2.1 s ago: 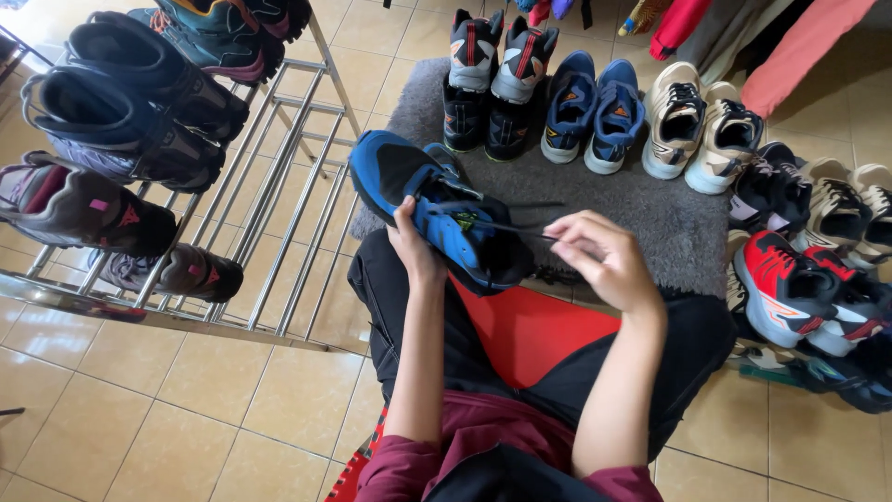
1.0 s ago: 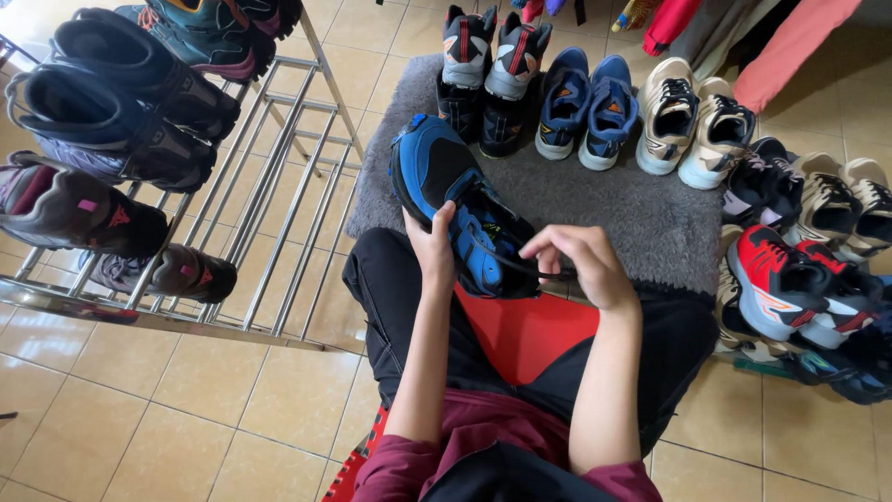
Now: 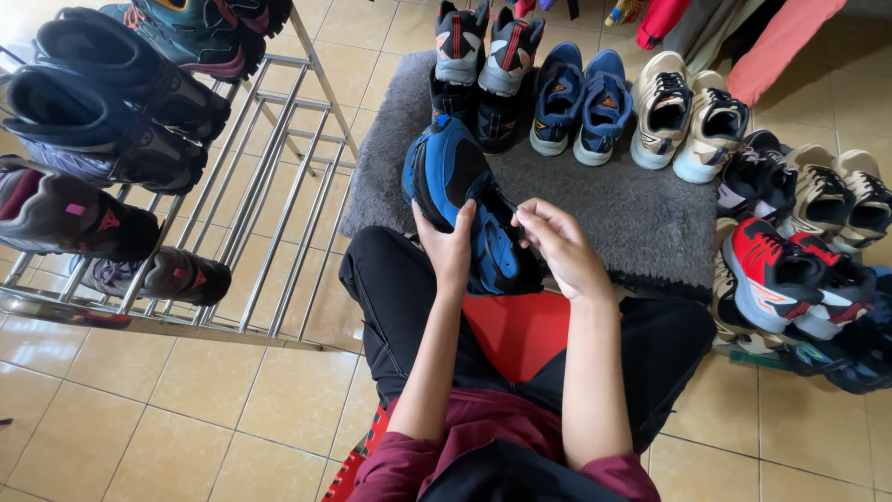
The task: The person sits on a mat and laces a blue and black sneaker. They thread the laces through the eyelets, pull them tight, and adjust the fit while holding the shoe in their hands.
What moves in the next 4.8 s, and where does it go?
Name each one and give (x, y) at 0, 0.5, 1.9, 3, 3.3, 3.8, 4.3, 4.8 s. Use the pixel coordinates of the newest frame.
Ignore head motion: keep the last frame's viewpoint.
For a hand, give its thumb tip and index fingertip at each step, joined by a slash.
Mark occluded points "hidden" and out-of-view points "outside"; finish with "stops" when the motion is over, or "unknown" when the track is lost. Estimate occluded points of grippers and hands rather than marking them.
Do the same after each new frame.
blue and black sneaker: (466, 206) (464, 208) (472, 204) (471, 204) (486, 199) (465, 203) stops
black shoelace: (507, 212) (533, 204) (500, 225) (513, 213) (511, 210) (505, 207) (492, 208) (498, 217)
left hand: (474, 197)/(417, 181) (467, 192)/(426, 189) (471, 199)/(440, 178) (465, 198)/(427, 174) (497, 204)/(446, 174) (471, 194)/(409, 189) (463, 198)/(415, 175) (458, 196)/(428, 179)
right hand: (519, 215)/(510, 222) (576, 201)/(568, 213) (505, 232)/(490, 226) (561, 201)/(559, 204) (504, 214)/(514, 212) (545, 194)/(529, 205) (499, 221)/(498, 219) (516, 223)/(516, 229)

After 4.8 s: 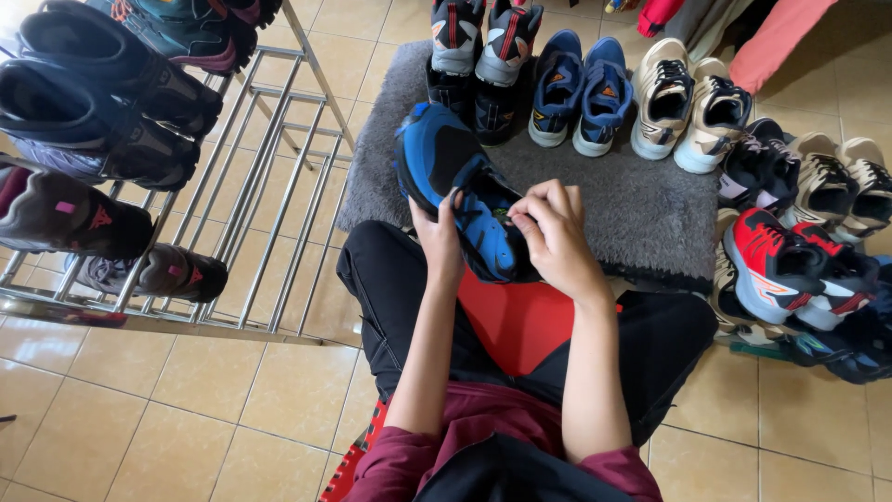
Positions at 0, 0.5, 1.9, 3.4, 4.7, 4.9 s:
blue and black sneaker: (463, 195) (433, 197) (475, 206) (426, 218) (504, 224) (503, 224)
black shoelace: (495, 211) (488, 233) (523, 240) (562, 197) (536, 203) (534, 201)
left hand: (454, 189)/(424, 172) (413, 184)/(389, 183) (455, 196)/(426, 169) (401, 191)/(428, 175) (466, 179)/(490, 193) (468, 177)/(492, 192)
right hand: (513, 217)/(513, 222) (522, 258)/(517, 266) (541, 221)/(546, 248) (736, 225)/(740, 224) (544, 203)/(550, 191) (530, 207)/(535, 195)

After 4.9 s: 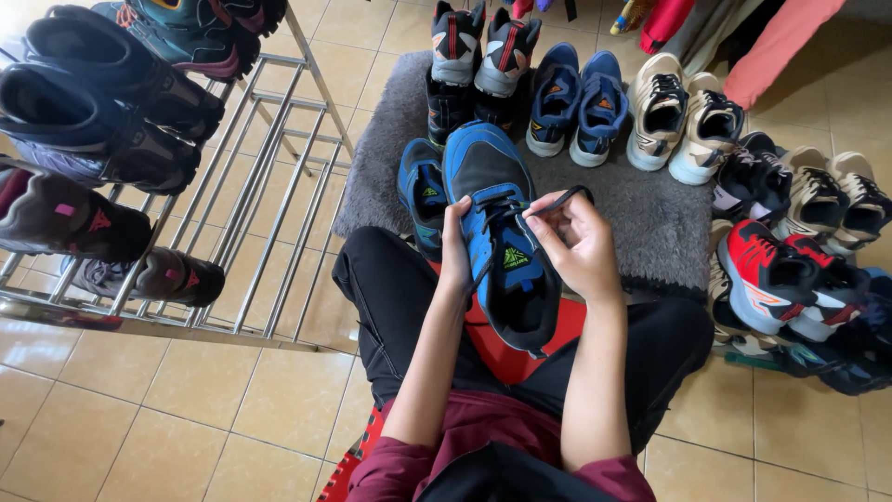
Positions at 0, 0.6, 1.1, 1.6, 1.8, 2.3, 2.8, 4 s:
blue and black sneaker: (502, 233) (486, 216) (491, 215) (499, 213) (501, 207) (495, 209) (481, 209) (491, 206)
black shoelace: (532, 211) (513, 209) (519, 210) (526, 206) (532, 199) (528, 198) (516, 193) (531, 207)
left hand: (467, 185)/(491, 200) (463, 185)/(452, 196) (478, 181)/(461, 195) (489, 189)/(465, 183) (503, 225)/(485, 185) (505, 212)/(468, 175) (479, 195)/(441, 185) (508, 234)/(456, 177)
right hand: (528, 216)/(533, 204) (525, 222)/(539, 188) (531, 208)/(522, 192) (533, 196)/(534, 195) (543, 196)/(554, 192) (529, 196)/(536, 201) (569, 185)/(583, 199) (532, 208)/(529, 205)

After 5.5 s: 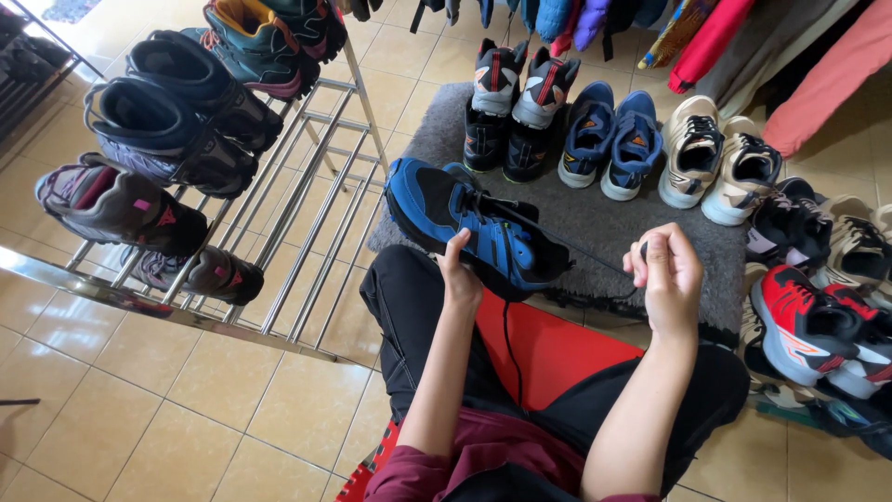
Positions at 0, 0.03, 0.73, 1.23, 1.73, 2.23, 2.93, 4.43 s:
blue and black sneaker: (471, 227) (472, 227) (483, 227) (506, 228) (505, 228) (491, 229) (485, 226) (508, 233)
black shoelace: (557, 240) (558, 240) (533, 238) (539, 238) (538, 239) (558, 249) (562, 218) (572, 228)
left hand: (468, 224)/(451, 211) (469, 224)/(451, 211) (483, 235)/(463, 211) (519, 254)/(495, 210) (515, 252)/(491, 210) (492, 244)/(473, 212) (488, 232)/(468, 211) (523, 226)/(476, 212)
right hand: (655, 233)/(641, 258) (655, 233)/(642, 258) (577, 246)/(570, 255) (563, 230)/(546, 254) (553, 244)/(551, 258) (572, 247)/(565, 256) (635, 226)/(623, 250) (594, 227)/(597, 207)

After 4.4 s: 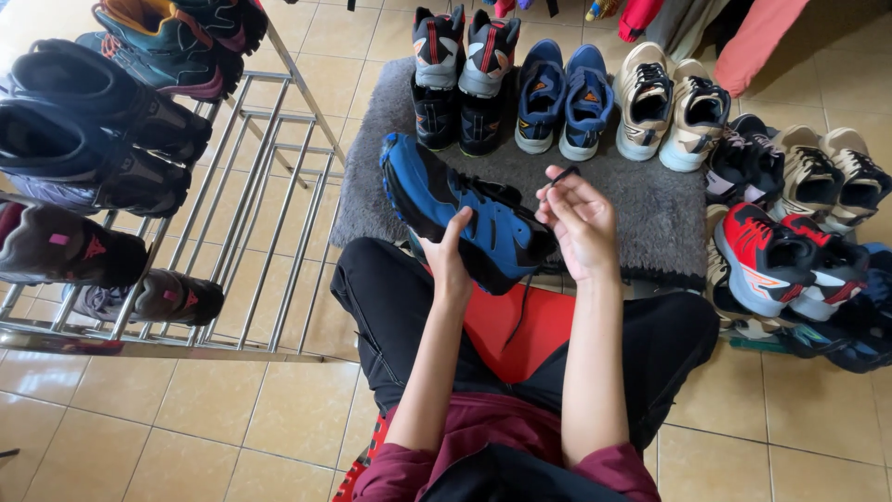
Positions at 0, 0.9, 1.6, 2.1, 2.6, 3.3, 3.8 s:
black shoelace: (527, 198) (525, 204) (525, 206) (526, 212) (532, 207) (509, 214) (506, 212)
left hand: (475, 204)/(428, 194) (487, 204)/(415, 194) (479, 206)/(446, 191) (476, 211)/(446, 189) (450, 207)/(427, 192) (475, 226)/(442, 191) (483, 229)/(440, 191)
right hand: (547, 194)/(549, 172) (503, 217)/(504, 206) (528, 216)/(507, 209) (514, 229)/(504, 217) (569, 207)/(556, 201) (571, 209)/(562, 210) (513, 214)/(504, 216)

